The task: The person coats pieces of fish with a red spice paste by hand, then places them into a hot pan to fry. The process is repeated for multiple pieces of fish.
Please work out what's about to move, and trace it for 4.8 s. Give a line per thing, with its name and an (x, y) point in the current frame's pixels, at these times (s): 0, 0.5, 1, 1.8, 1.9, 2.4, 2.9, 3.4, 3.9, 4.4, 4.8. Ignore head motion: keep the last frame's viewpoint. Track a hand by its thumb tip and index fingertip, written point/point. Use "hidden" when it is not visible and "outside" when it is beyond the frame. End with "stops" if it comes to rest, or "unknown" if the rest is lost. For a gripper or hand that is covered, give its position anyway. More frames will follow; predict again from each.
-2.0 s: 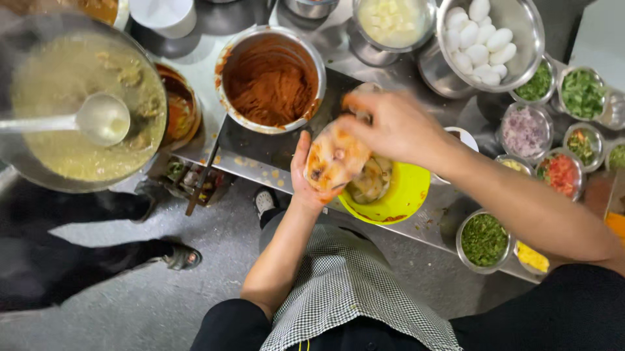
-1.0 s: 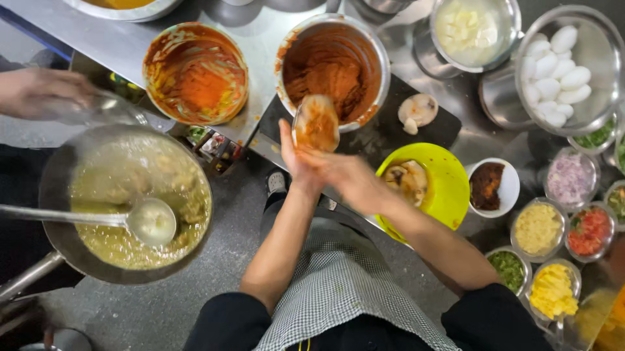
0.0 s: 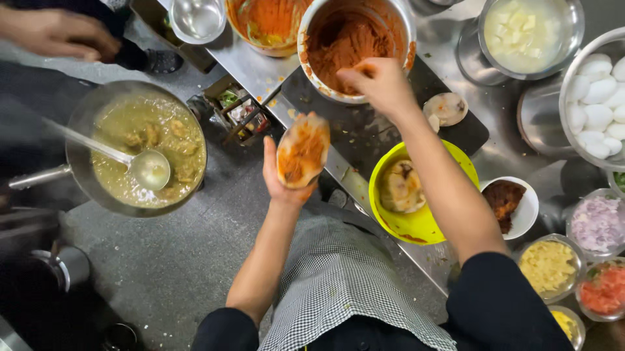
oval fish steak: (303, 151) (340, 111) (350, 123) (350, 130) (349, 126) (360, 152) (361, 154) (361, 155) (297, 195) (290, 191) (311, 150)
left hand: (266, 139)/(301, 120) (303, 98)/(340, 78) (314, 105)/(352, 89) (322, 111)/(353, 89) (326, 112)/(359, 94) (336, 118)/(378, 116) (329, 125)/(372, 122) (326, 127)/(373, 121) (259, 176)/(301, 161) (255, 170)/(294, 154) (276, 135)/(314, 117)
right hand: (342, 83)/(345, 83) (343, 181)/(341, 136) (360, 178)/(354, 140) (372, 135)/(363, 103) (363, 135)/(364, 104) (369, 169)/(372, 105) (387, 189)/(398, 122) (398, 210)/(403, 143) (335, 122)/(353, 94) (340, 108)/(355, 100) (331, 205)/(330, 156)

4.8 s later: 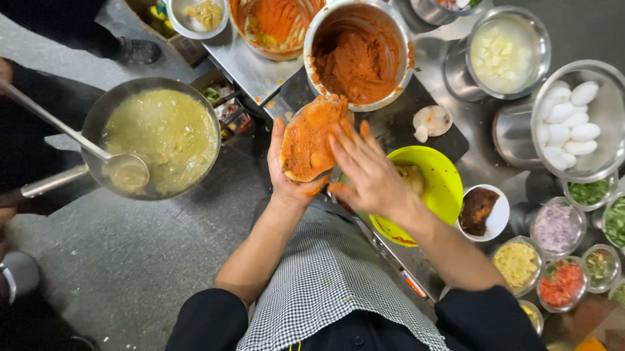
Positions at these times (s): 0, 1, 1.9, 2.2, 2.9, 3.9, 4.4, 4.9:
oval fish steak: (312, 138) (349, 126) (351, 117) (349, 111) (353, 115) (359, 134) (341, 147) (352, 139)
left hand: (279, 121)/(319, 106) (319, 96)/(361, 92) (322, 94)/(354, 76) (321, 96)/(343, 72) (323, 94)/(362, 82) (324, 106)/(371, 107) (318, 109)/(367, 109) (315, 101)/(372, 98)
right hand: (332, 191)/(335, 142) (392, 121)/(394, 103) (364, 157)/(366, 120) (384, 130)/(353, 108) (358, 150)/(351, 108) (338, 198)/(333, 140) (354, 170)/(361, 107) (378, 202)/(386, 147)

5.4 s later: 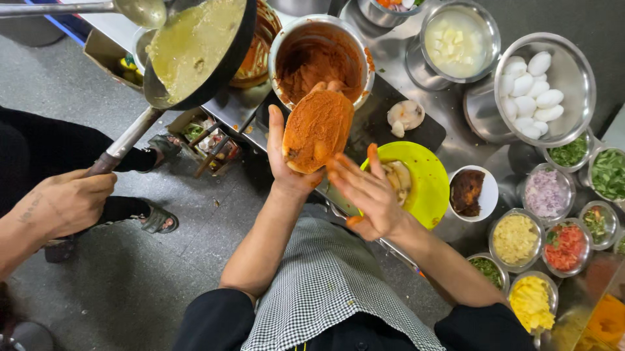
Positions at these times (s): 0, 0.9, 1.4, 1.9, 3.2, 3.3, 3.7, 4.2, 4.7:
oval fish steak: (317, 131) (331, 113) (326, 125) (323, 130) (297, 127) (296, 126) (296, 129) (272, 208) outside
left hand: (272, 106)/(323, 85) (278, 113)/(312, 83) (272, 118)/(307, 90) (277, 114)/(323, 90) (262, 122)/(294, 82) (262, 122)/(296, 82) (262, 121)/(299, 84) (241, 166)/(300, 122) outside/(140, 300)
right hand: (336, 209)/(336, 156) (309, 207)/(311, 151) (303, 226)/(298, 157) (318, 196)/(313, 138) (320, 188)/(319, 135) (315, 197)/(308, 143) (312, 207)/(301, 152) (330, 154)/(327, 125) (237, 311)/(217, 287)

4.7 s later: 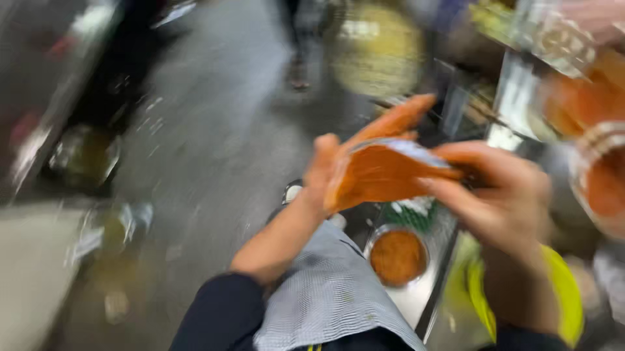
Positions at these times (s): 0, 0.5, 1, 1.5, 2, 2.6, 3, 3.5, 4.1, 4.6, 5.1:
oval fish steak: (389, 174) (122, 193) (60, 155) (33, 139) (111, 164) (60, 134) (60, 134) (60, 134) hidden hidden hidden
left hand: (314, 132)/(410, 106) (149, 253)/(162, 236) outside outside outside outside outside (92, 194)/(91, 197) (71, 78)/(67, 85) (260, 30)/(272, 26) (364, 128)/(381, 131)
right hand: (429, 185)/(437, 158) (194, 128)/(195, 107) unknown

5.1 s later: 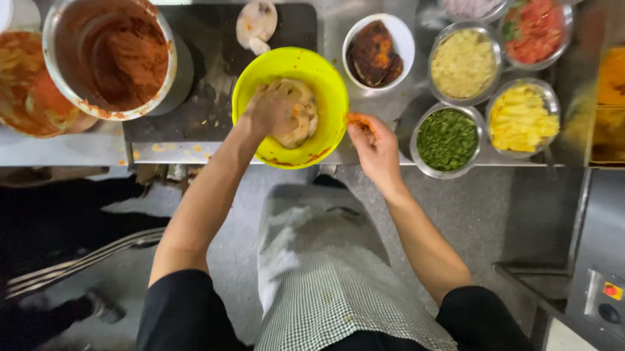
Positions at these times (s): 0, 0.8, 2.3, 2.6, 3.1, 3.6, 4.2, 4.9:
oval fish steak: (295, 112) (302, 117) (316, 85) (299, 112) (313, 123) (323, 128) (317, 144) (302, 153)
left hand: (297, 122)/(298, 100) (288, 148)/(300, 145) (285, 107)/(308, 107) (263, 103)/(294, 85) (303, 117)/(299, 88) (310, 119)/(303, 95) (299, 119)/(322, 111) (269, 134)/(296, 122)
right hand: (352, 130)/(350, 119) (303, 108)/(310, 96) (310, 98)/(323, 81) (300, 150)/(294, 125) (316, 115)/(316, 88) (322, 120)/(316, 98) (319, 119)/(325, 101) (277, 44)/(264, 49)

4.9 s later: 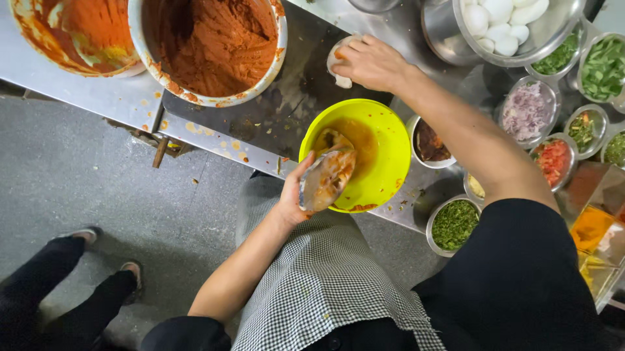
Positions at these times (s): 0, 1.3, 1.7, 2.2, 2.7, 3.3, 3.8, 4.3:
oval fish steak: (327, 179) (335, 164) (327, 162) (326, 161) (328, 156) (400, 158) (364, 148) (185, 176)
small white fish scrap: (343, 80) (360, 175) (346, 177) (341, 178) (343, 170) hidden hidden hidden
left hand: (311, 153)/(339, 153) (311, 133)/(356, 127) (300, 128)/(350, 120) (297, 126)/(352, 117) (297, 122)/(347, 107) (397, 148)/(384, 99) (347, 124)/(377, 119) (152, 150)/(190, 138)
right hand: (349, 76)/(335, 73) (357, 171)/(368, 150) (357, 184)/(355, 159) (347, 194)/(350, 161) (340, 198)/(360, 145) (413, 153)/(380, 101) (388, 147)/(394, 114) (212, 52)/(200, 22)

